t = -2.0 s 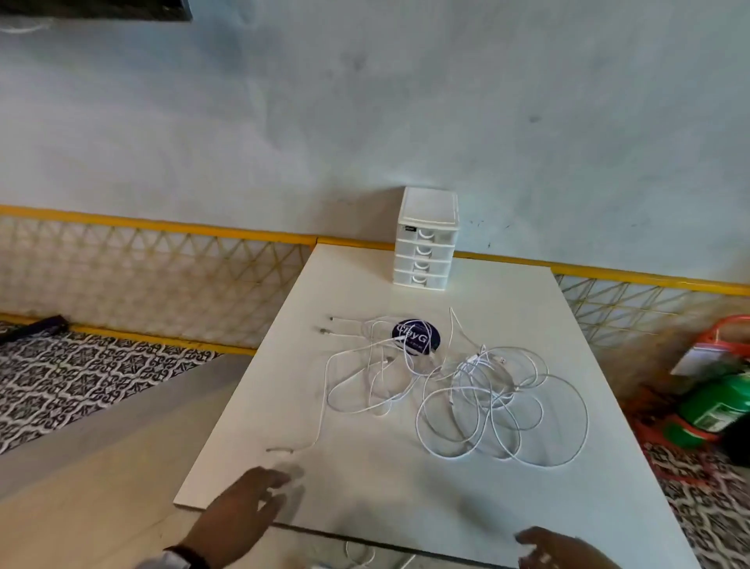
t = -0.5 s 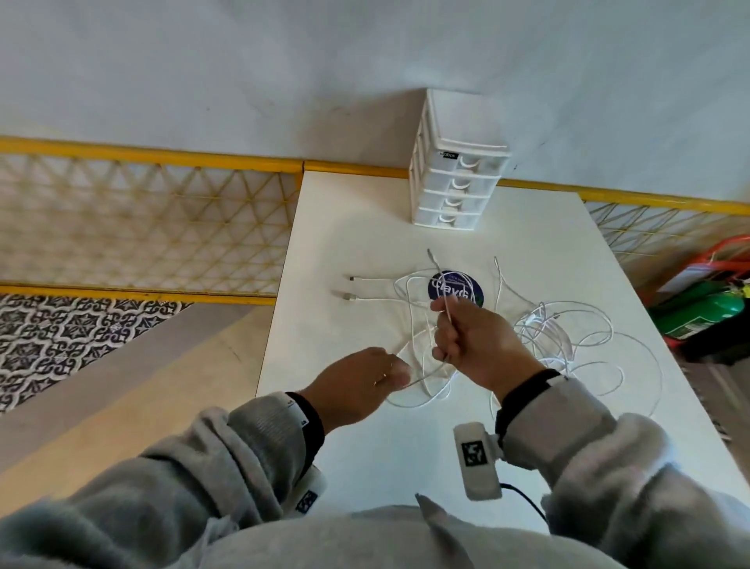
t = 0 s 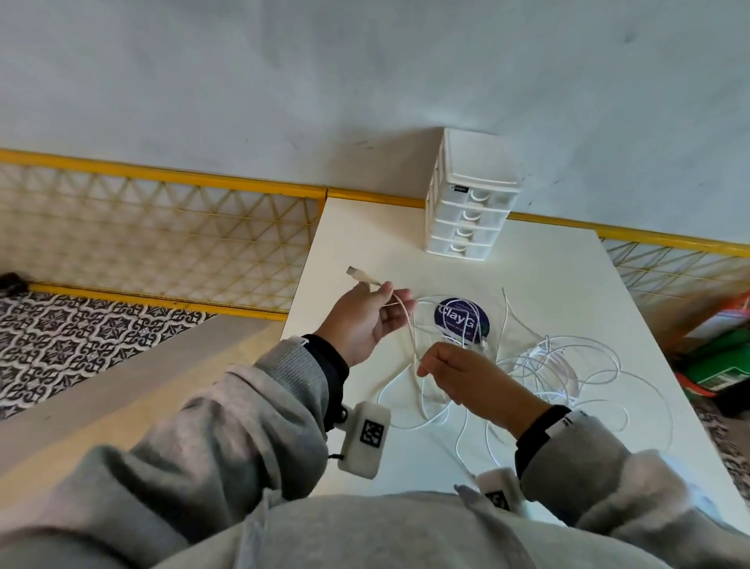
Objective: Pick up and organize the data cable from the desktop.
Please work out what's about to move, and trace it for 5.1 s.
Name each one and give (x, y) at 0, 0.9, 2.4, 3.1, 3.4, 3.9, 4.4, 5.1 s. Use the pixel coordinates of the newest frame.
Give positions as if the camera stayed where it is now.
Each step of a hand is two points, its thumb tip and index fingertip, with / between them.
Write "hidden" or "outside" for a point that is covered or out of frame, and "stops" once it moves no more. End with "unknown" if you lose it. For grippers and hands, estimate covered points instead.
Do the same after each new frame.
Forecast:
bunch of white USB data cables: (428, 358) (407, 361) (416, 324) (427, 337) (450, 367) (478, 383) (491, 386) (464, 383)
left hand: (390, 281)/(391, 285) (322, 311)/(340, 318) (359, 214)/(379, 225) (281, 87)/(302, 121) (306, 132)/(324, 164) (412, 300)/(407, 329) (375, 334)/(375, 359) (344, 338)/(347, 359)
right hand: (428, 361)/(422, 377) (394, 334)/(388, 320) (418, 223)/(409, 231) (504, 318)/(497, 330) (510, 338)/(495, 345) (549, 424)/(536, 435) (418, 396)/(410, 388) (401, 424)/(404, 414)

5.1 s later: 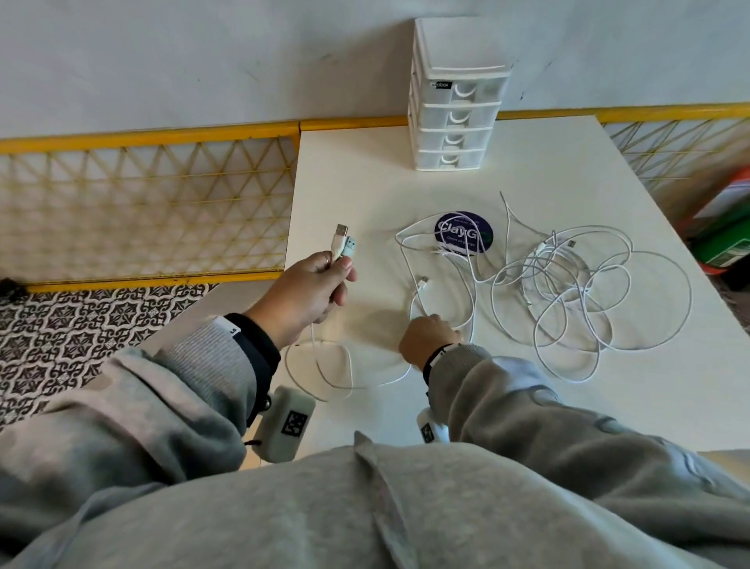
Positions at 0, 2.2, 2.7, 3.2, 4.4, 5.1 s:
bunch of white USB data cables: (475, 287) (512, 267) (577, 296) (586, 285) (608, 297) (620, 287)
left hand: (344, 257)/(351, 277) outside/(174, 4) (534, 121)/(529, 171) outside/(331, 32) outside (471, 18)/(472, 35)
right hand: (418, 340)/(420, 332) (641, 211)/(634, 227) (585, 163)/(614, 174) (670, 249)/(661, 259) (638, 174)/(641, 146) (733, 91)/(704, 96)

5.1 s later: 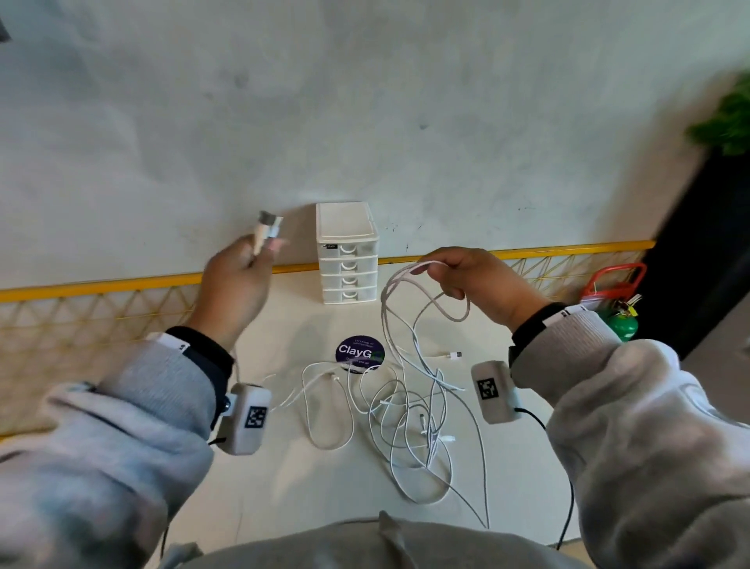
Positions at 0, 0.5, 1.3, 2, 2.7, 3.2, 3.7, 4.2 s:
bunch of white USB data cables: (398, 387) (398, 375) (422, 384) (426, 393) (414, 391) (392, 397) (400, 405) (402, 398)
left hand: (272, 237)/(284, 241) (383, 278)/(398, 289) (416, 280)/(423, 298) (401, 287)/(412, 297) (376, 261)/(386, 277) (252, 215)/(272, 229) (338, 258)/(343, 277) (361, 266)/(357, 278)
right hand: (428, 267)/(414, 269) (436, 259)/(420, 262) (445, 293)/(457, 281) (452, 309)/(463, 316) (436, 278)/(462, 234) (445, 321)/(447, 329) (396, 296)/(405, 299) (398, 295)/(400, 311)

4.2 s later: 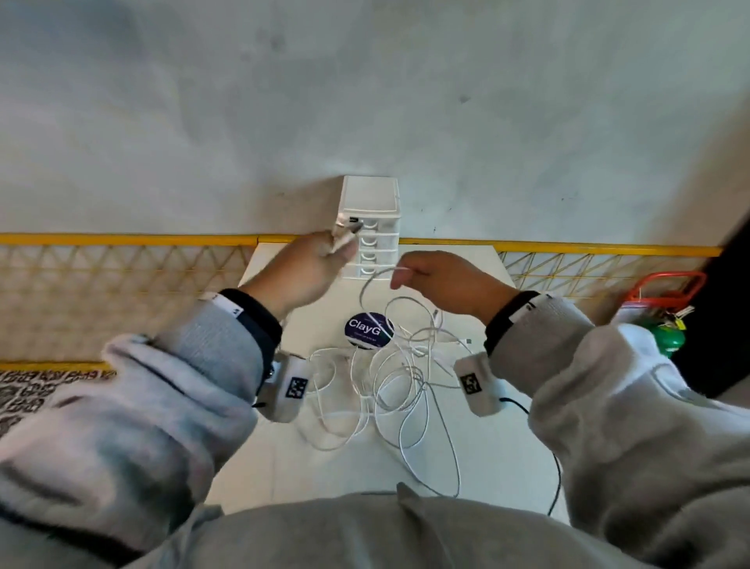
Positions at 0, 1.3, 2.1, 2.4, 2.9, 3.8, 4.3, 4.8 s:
bunch of white USB data cables: (387, 375) (360, 392) (329, 409) (303, 392) (306, 392) (262, 355) (343, 370) (338, 366)
left hand: (358, 237)/(356, 249) (321, 223)/(327, 239) (235, 264)/(255, 276) (243, 285)/(262, 299) (244, 300)/(260, 317) (177, 183)/(189, 204) (316, 209)/(329, 228) (221, 173)/(239, 196)
right hand: (396, 271)/(397, 288) (418, 284)/(420, 287) (417, 290)/(412, 271) (344, 371)/(346, 366) (363, 378)/(372, 376) (343, 328)/(355, 334) (384, 271)/(377, 282) (511, 341)/(509, 344)

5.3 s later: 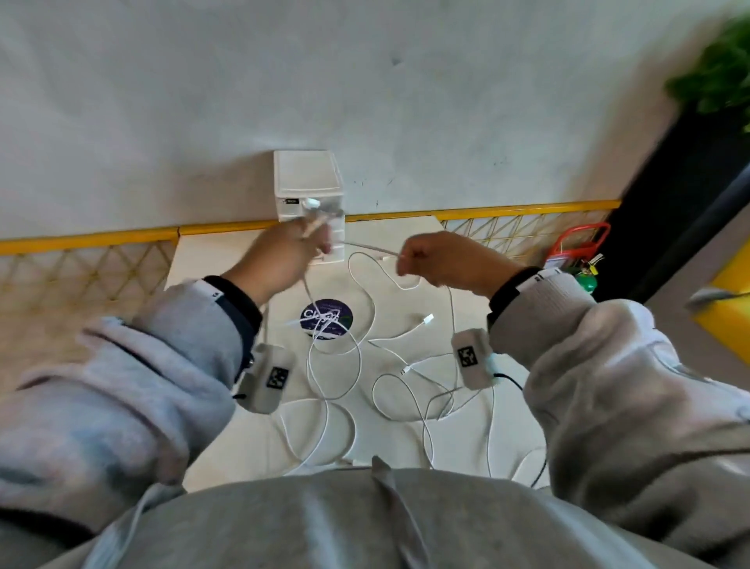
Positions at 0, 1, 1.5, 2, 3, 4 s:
bunch of white USB data cables: (346, 358) (308, 359) (328, 344) (339, 335) (314, 341) (357, 330)
left hand: (327, 222)/(334, 240) (177, 184)/(179, 205) (298, 207)/(302, 236) (317, 216)/(313, 222) (182, 204)/(195, 201) (349, 264)/(363, 285)
right hand: (398, 264)/(403, 273) (485, 298)/(478, 309) (455, 290)/(453, 299) (424, 297)/(424, 306) (479, 283)/(484, 298) (428, 260)/(420, 269)

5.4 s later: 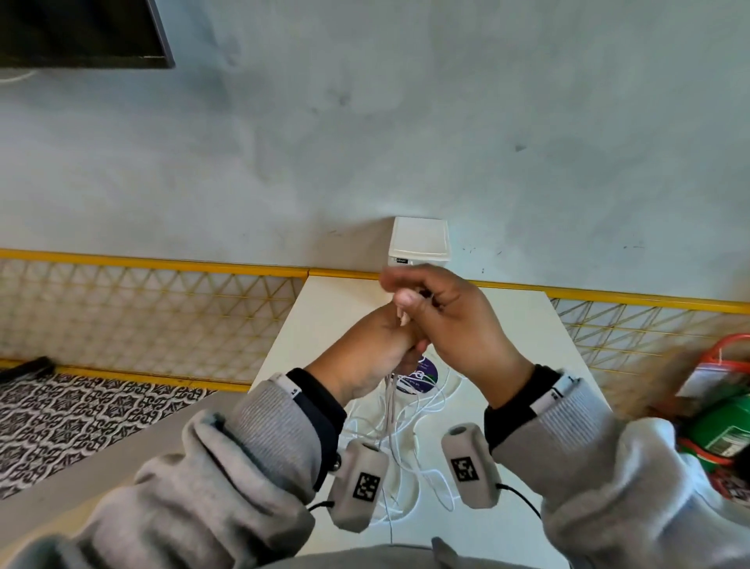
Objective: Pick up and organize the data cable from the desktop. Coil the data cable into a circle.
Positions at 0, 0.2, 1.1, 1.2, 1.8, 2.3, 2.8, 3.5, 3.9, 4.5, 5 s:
bunch of white USB data cables: (396, 405) (374, 396) (334, 403) (322, 400) (347, 369) (419, 349) (431, 362) (423, 317) (367, 314) (379, 303) (346, 303)
left hand: (426, 325)/(423, 334) (402, 281)/(416, 296) (389, 341)/(370, 335) (377, 317)/(362, 323) (312, 197)/(292, 222) (313, 241)/(317, 255) (424, 282)/(424, 309) (419, 249)/(418, 256) (319, 210)/(358, 252) (378, 200)/(370, 236) (337, 193)/(341, 233)
right hand: (393, 293)/(385, 270) (396, 295)/(403, 277) (347, 303)/(334, 279) (340, 292)/(338, 255) (410, 416)/(416, 334) (442, 309)/(443, 336) (444, 294)/(444, 311) (410, 331)/(417, 356) (447, 396)/(448, 388) (378, 365)/(376, 339) (408, 406)/(409, 413)

